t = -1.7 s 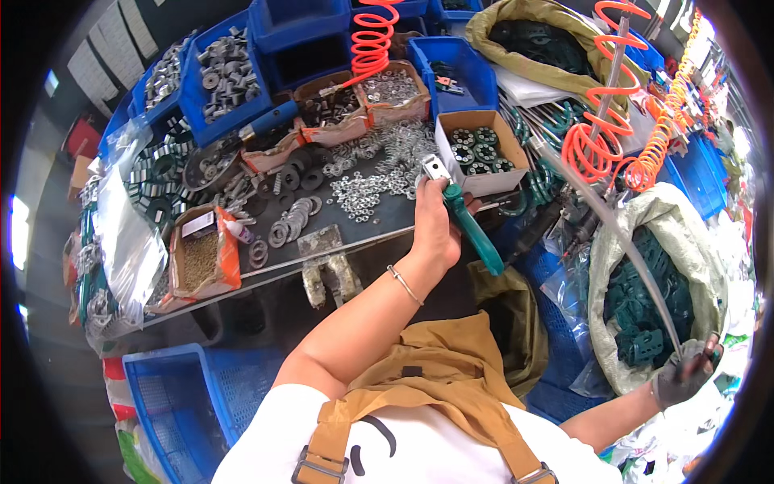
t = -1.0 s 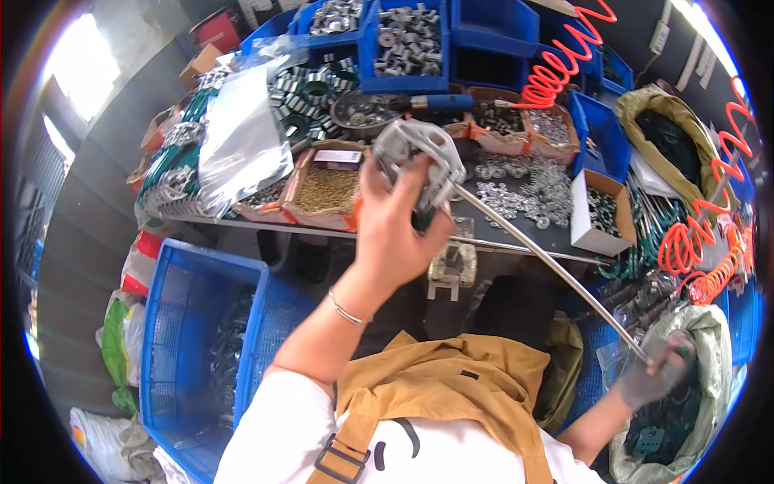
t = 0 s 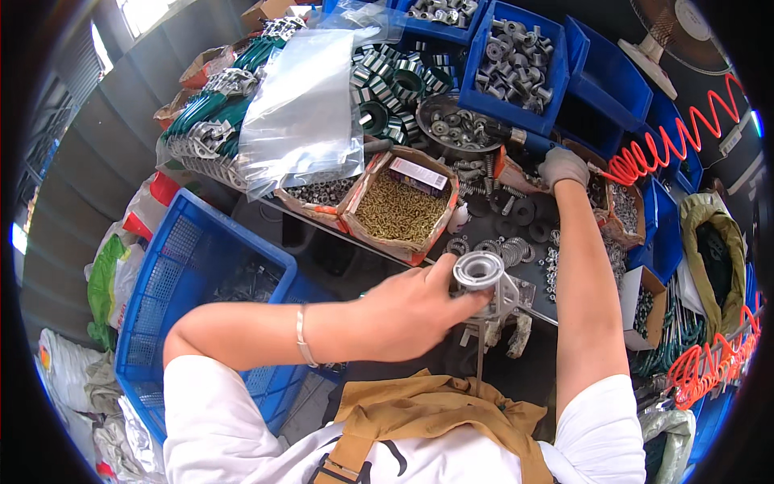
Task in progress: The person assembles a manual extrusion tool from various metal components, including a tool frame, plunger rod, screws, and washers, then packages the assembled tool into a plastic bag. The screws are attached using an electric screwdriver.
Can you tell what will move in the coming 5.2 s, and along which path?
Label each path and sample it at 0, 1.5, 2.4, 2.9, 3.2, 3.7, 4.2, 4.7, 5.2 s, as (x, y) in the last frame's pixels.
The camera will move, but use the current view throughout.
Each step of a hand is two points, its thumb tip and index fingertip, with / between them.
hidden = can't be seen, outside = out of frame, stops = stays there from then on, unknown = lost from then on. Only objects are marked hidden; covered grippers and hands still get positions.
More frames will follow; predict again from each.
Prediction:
metal tool frame with green handles: (484, 288) (616, 337) (565, 351) (540, 408) (493, 374) (508, 345) stops
plunger rod with green hook: (481, 353) (552, 394) (521, 395) hidden hidden hidden hidden hidden hidden
metal coil spring: hidden hidden hidden hidden hidden hidden hidden (512, 216) (546, 270)
left hand: (440, 322)/(479, 294) (564, 346)/(593, 329) (527, 356)/(549, 342) (455, 441)/(489, 480) (461, 423)/(494, 438) (443, 401)/(465, 396) (349, 163)/(348, 157) (341, 190)/(343, 181) (340, 159)/(341, 157)
right hand: (551, 165)/(554, 162) (596, 342)/(632, 329) (549, 363)/(559, 335) (533, 398)/(510, 363) (479, 368)/(480, 356) (539, 345)/(538, 335) (513, 214)/(509, 201) (520, 222)/(518, 206) (548, 278)/(551, 255)

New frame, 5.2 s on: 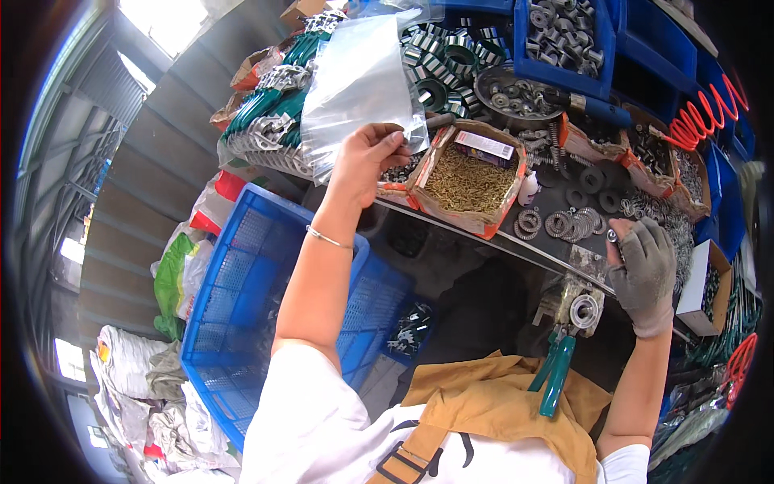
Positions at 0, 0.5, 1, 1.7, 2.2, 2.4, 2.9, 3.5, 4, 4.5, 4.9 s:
metal coil spring: (612, 236) (620, 293) (614, 313) (589, 305) hidden hidden hidden hidden hidden hidden hidden
green disc with metal inserts: hidden hidden hidden hidden hidden (702, 277) (609, 304) (584, 309) stops
green and silver ring cap: hidden hidden hidden hidden hidden hidden hidden hidden (457, 58) (483, 82) (534, 140)
flat bearing ring: hidden hidden hidden hidden hidden hidden hidden hidden hidden (562, 230) (586, 178)
left hand: (398, 137)/(399, 134) (572, 276)/(575, 258) (556, 312)/(568, 309) (572, 303)/(583, 298) (565, 307)/(578, 293) (561, 307)/(572, 290) (561, 310)/(583, 275) (422, 152)/(419, 140) (458, 72)/(453, 62) (466, 24)/(456, 24) (519, 149)/(529, 151)
right hand: (614, 245)/(617, 220) (621, 303)/(630, 285) (609, 318)/(627, 298) (605, 315)/(619, 296) (710, 283)/(715, 274) (694, 290)/(700, 266) (600, 325)/(619, 282) (588, 328)/(603, 285) (604, 237)/(610, 236) (564, 238)/(560, 231) (592, 190)/(587, 180)

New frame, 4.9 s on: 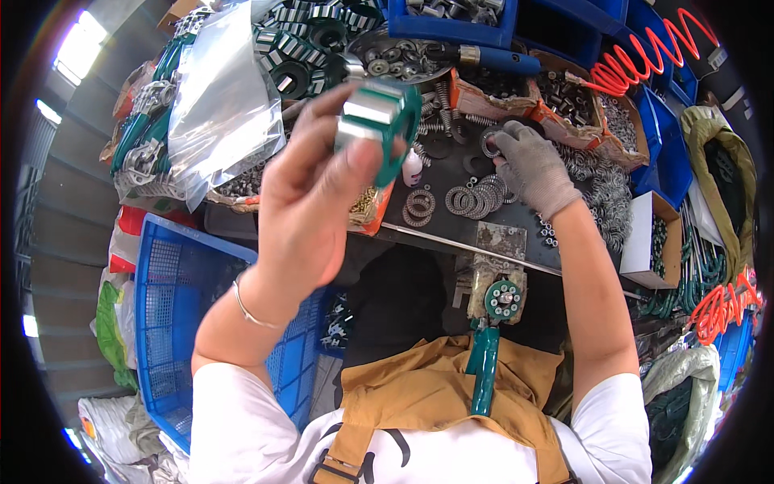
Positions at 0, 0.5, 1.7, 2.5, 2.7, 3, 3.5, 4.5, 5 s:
green and silver ring cap: (380, 131) (409, 256) (514, 305) stops
flat bearing ring: (492, 143) (499, 137) (509, 302) stops
flanged metal bushing: hidden hidden outside (504, 191) (502, 282) (513, 302) (515, 302) (493, 304) (444, 292)
small white glue bottle: (412, 167) (412, 167) (419, 170) (565, 221) (552, 268) (545, 291) (545, 300) (547, 285) (416, 155)
left hand: (363, 147)/(387, 141) (435, 284)/(367, 223) outside (485, 216)/(502, 181) (482, 303)/(484, 261) (490, 317)/(498, 291) (484, 314)/(497, 297) (459, 278)/(475, 286) (431, 287)/(440, 260)
right hand: (502, 154)/(495, 144) (504, 153)/(508, 138) (425, 184)/(425, 153) (566, 224)/(579, 201) (562, 256)/(569, 249) (553, 285)/(557, 278) (552, 299)/(553, 293) (561, 266)/(560, 261) (419, 175)/(416, 145)

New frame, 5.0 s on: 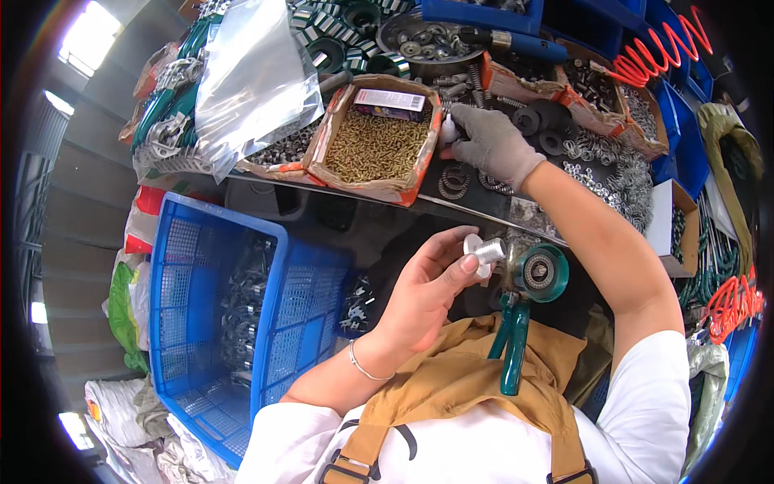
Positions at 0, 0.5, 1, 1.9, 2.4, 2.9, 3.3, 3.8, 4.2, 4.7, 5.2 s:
flanged metal bushing: (484, 254) (515, 265) (541, 275) stops
blue pneumatic ratchet wrench: (520, 42) (505, 40) (603, 141) (608, 289) (606, 292) (605, 288) (603, 283) (604, 282) (596, 314) (601, 316) (631, 295)
left hand: (467, 254)/(473, 230) (525, 286)/(557, 259) (548, 263)/(555, 256) (547, 306)/(552, 223) (549, 292)/(538, 223) (549, 292)/(540, 230) (548, 292)/(541, 233) (548, 297)/(542, 238) (552, 300)/(547, 238) (548, 305)/(560, 238) (552, 311)/(567, 231)
right hand: (450, 151)/(446, 122) (505, 52)/(509, 29) (610, 159)/(610, 108) (597, 318)/(609, 281) (598, 315)/(612, 280) (599, 310)/(609, 269) (600, 307)/(607, 264) (600, 308)/(609, 266) (586, 342)/(602, 294) (588, 342)/(602, 285) (632, 327)/(635, 275)

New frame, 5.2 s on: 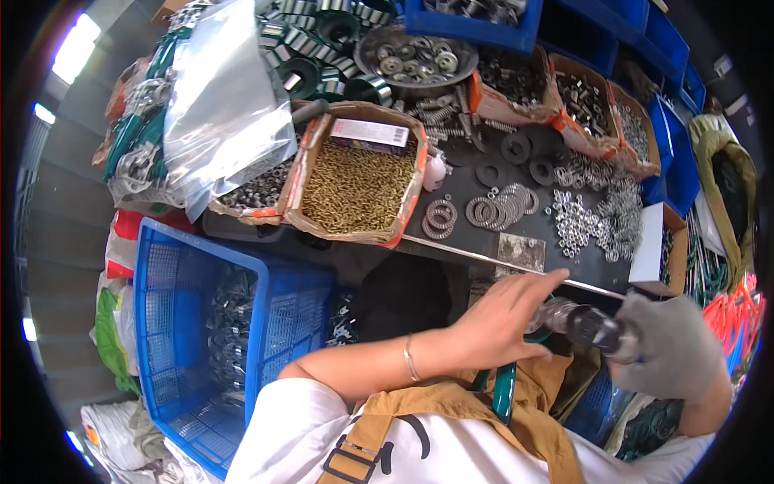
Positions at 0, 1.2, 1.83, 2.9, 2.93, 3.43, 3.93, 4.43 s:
plunger rod with green hook: hidden hidden (490, 239) (572, 321) stops
green and silver ring cap: hidden (539, 313) (526, 300) (530, 313) stops
blue pneumatic ratchet wrench: (619, 340) (516, 67) stops
left hand: (540, 347)/(559, 272) (548, 317)/(557, 279) (531, 300)/(539, 262) (435, 37)/(433, 24) (419, 44)/(416, 35) (404, 61)/(405, 61) (409, 52)/(402, 48) (414, 50)/(417, 40)
right hand: (618, 370)/(626, 320) (503, 303)/(500, 304) (462, 292)/(456, 291) (618, 132)/(624, 126) (618, 133)/(622, 127) (628, 131)/(623, 127) (632, 119)/(629, 112) (592, 307)/(599, 278)

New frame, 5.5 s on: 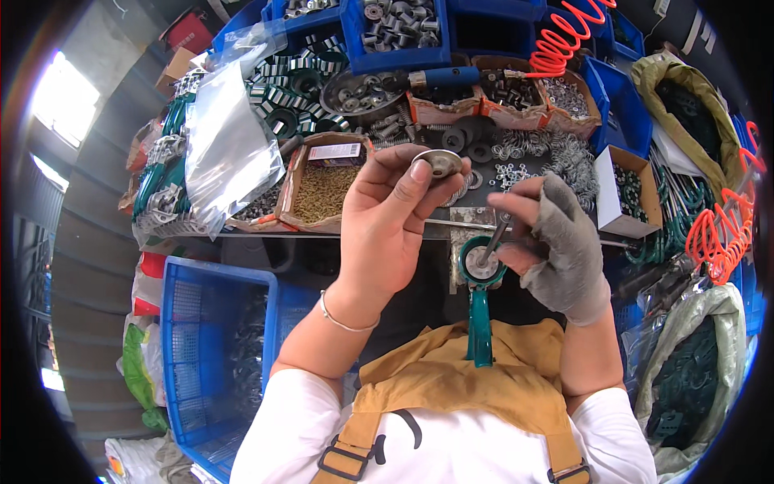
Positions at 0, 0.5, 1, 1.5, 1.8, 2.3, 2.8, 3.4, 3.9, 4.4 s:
metal tool frame with green handles: (479, 293) (479, 293) (479, 293) (479, 293) (479, 293) (479, 293) (479, 293) (473, 305) (530, 334) (580, 288)
plunger rod with green hook: (495, 240) (495, 240) (495, 240) (498, 235) (497, 240) (487, 250) (492, 259) (491, 238) (529, 348) (640, 162)
metal coil spring: hidden hidden hidden hidden hidden hidden hidden hidden (527, 329) (582, 272)
green and silver ring cap: (481, 260) (481, 260) (493, 261) (498, 258) (499, 261) (498, 262) (488, 261) (478, 259) (496, 321) (579, 206)
round metal plunger disc: (437, 165) (511, 211) (511, 211) (511, 211) (511, 211) (511, 211) (507, 223) (494, 201) (462, 369) hidden
black pneumatic screwdriver: (641, 278) (644, 284) (664, 302) (597, 46) (584, 59) (658, 135) (574, 159) (655, 280) (669, 295) (669, 295)
left hand: (421, 166)/(429, 153) (475, 235)/(480, 208) (487, 252)/(487, 245) (496, 248)/(500, 238) (498, 250)/(499, 243) (498, 262)/(494, 245) (488, 273)/(490, 251) (484, 277)/(482, 217) (496, 361)/(440, 251) (522, 249)/(549, 219)
right hand: (496, 248)/(504, 200) (610, 288)/(640, 288) (652, 306)/(671, 273) (586, 18)/outside (550, 55)/(538, 0) (628, 126)/(640, 78) (542, 168)/(561, 136) (635, 276)/(654, 281) (594, 302)/(606, 279) (647, 356)/(556, 368)

